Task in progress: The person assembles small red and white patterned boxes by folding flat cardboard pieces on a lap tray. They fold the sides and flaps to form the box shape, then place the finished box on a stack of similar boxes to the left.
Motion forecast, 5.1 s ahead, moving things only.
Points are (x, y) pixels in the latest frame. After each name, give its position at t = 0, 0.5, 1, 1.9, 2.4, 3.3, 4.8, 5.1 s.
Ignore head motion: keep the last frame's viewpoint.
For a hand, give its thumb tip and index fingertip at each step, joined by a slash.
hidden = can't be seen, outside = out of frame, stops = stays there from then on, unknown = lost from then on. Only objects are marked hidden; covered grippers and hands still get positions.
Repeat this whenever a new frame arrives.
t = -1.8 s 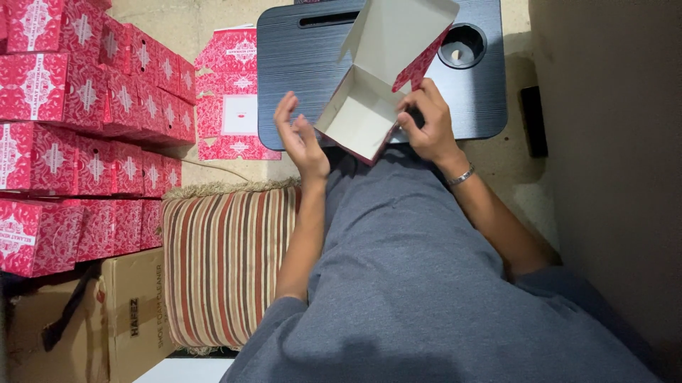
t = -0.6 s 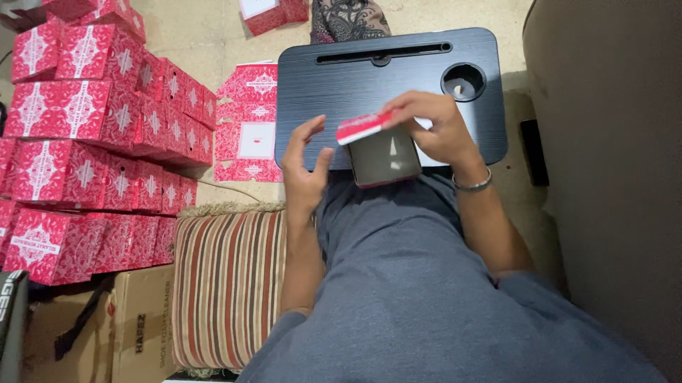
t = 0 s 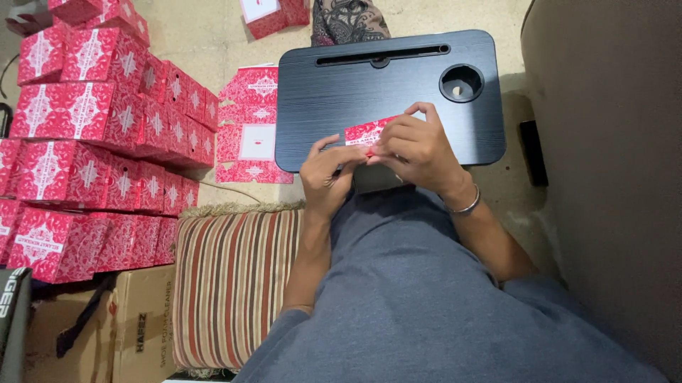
red and white patterned box: (376, 152) (375, 152) (377, 154) (376, 149) (375, 147) (384, 142) (381, 127) (381, 125)
left hand: (365, 153)/(366, 158) (357, 148)/(354, 148) (359, 154)/(339, 122) (346, 139)/(340, 129) (341, 137)/(338, 130) (348, 142)/(344, 131) (358, 157)/(355, 153) (358, 160)/(356, 157)
right hand: (365, 154)/(380, 155) (387, 134)/(397, 136) (393, 144)/(400, 119) (385, 145)/(385, 97) (403, 125)/(392, 87) (414, 106)/(395, 99) (408, 151)/(406, 140) (407, 153)/(408, 144)

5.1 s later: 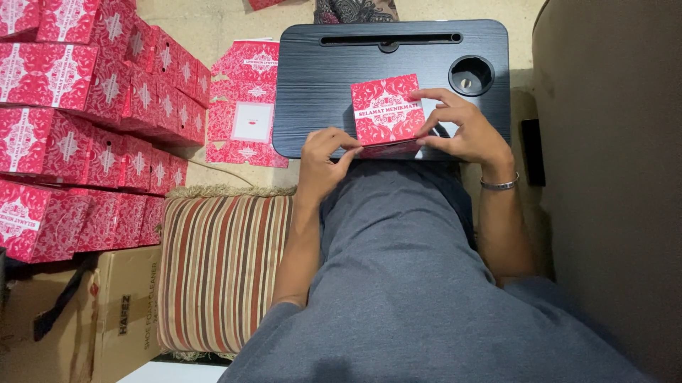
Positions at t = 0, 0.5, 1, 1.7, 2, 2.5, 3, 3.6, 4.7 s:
red and white patterned box: (388, 113) (387, 112) (387, 115) (359, 115) (172, 56) (24, 65) stops
left hand: (363, 149)/(361, 145) (362, 150)/(361, 146) (359, 141)/(349, 119) (334, 140)/(318, 121) (175, 95)/(155, 94) (37, 77)/(55, 86) (271, 144)/(265, 130) (289, 143)/(274, 132) (248, 123)/(234, 117)
right hand: (415, 144)/(417, 135) (414, 148)/(416, 138) (415, 127)/(416, 93) (394, 125)/(389, 85) (393, 121)/(380, 101) (392, 119)/(379, 108) (394, 114)/(382, 101) stops

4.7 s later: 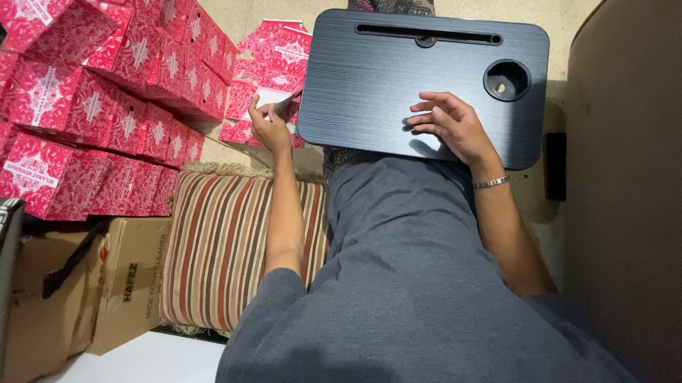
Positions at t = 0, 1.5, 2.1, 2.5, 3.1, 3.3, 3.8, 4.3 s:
flat die-cut cardboard box blank: (272, 90) (208, 118) (333, 142) (390, 104) (378, 92) (395, 105) (407, 107) (409, 107)
left hand: (271, 105)/(258, 97) (175, 103)/(161, 117) (234, 105)/(232, 99) (288, 89)/(280, 81) (331, 106)/(319, 103) (347, 128)/(340, 130) (357, 144)/(350, 160) (356, 147)/(346, 163)
right hand: (433, 109)/(421, 94) (444, 105)/(424, 98) (460, 104)/(419, 116) (478, 88)/(475, 86) (532, 83)/(534, 80) (543, 97)/(553, 92) (509, 163)/(553, 145) (520, 144)/(559, 132)

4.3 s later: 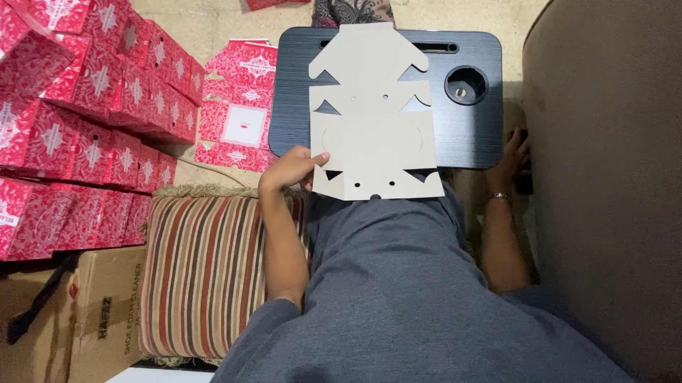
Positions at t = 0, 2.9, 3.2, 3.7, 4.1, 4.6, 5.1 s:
flat die-cut cardboard box blank: (373, 115) (374, 157) (376, 156) (374, 148) (368, 149) (376, 149) (379, 142)
left hand: (327, 157)/(319, 174) (393, 143)/(370, 116) (369, 137)/(351, 98) (362, 131)/(333, 84) (368, 132)/(339, 86) (375, 175)/(375, 115) (356, 147)/(374, 141)
right hand: (485, 142)/(519, 127) (392, 148)/(404, 137) (405, 181)/(405, 156) (334, 135)/(339, 88) (362, 123)/(385, 76) (395, 134)/(410, 76) (400, 141)/(439, 83)

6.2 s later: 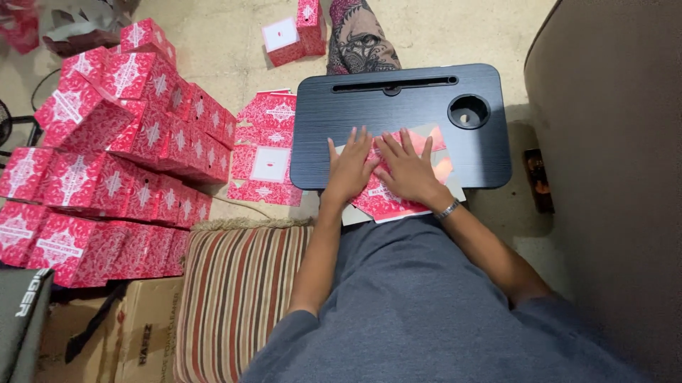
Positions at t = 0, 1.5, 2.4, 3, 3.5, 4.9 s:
flat die-cut cardboard box blank: (394, 176) (391, 174) (379, 143) (379, 142) (381, 145) (372, 130)
left hand: (379, 158)/(372, 135) (341, 161)/(348, 151) (332, 124)/(335, 126) (333, 124)/(335, 126) (340, 128)/(339, 130) (376, 160)/(367, 137)
right hand: (377, 172)/(376, 141) (439, 144)/(435, 133) (413, 215)/(381, 191) (405, 208)/(372, 182) (387, 203)/(387, 199) (393, 167)/(390, 137)

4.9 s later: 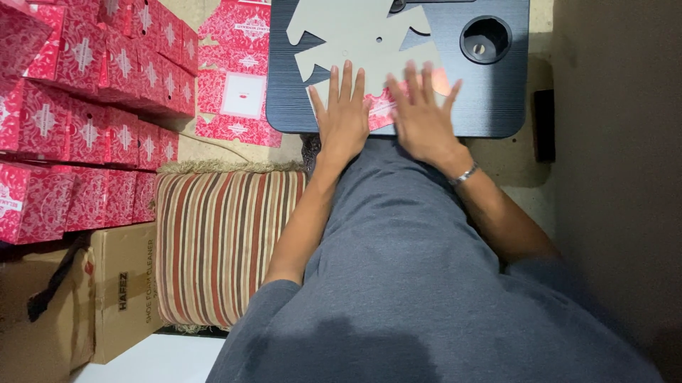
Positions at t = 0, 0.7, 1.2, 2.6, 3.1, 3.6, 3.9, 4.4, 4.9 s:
flat die-cut cardboard box blank: (368, 62) (370, 54) (367, 50) (366, 42) (359, 40) (360, 42) (361, 41) (370, 39) (379, 63)
left hand: (370, 101)/(361, 70) (365, 101)/(360, 71) (394, 129)/(374, 92) (401, 104)/(399, 88) (395, 105)/(394, 83) (395, 97)/(384, 67) (396, 101)/(383, 69) (399, 109)/(381, 104) (401, 136)/(386, 136)
right hand: (391, 112)/(390, 73) (370, 114)/(352, 82) (408, 101)/(410, 68) (388, 127)/(407, 80) (387, 128)/(401, 97) (390, 141)/(405, 116) (390, 131)/(403, 100) (398, 105)/(436, 62) (406, 108)/(446, 59)

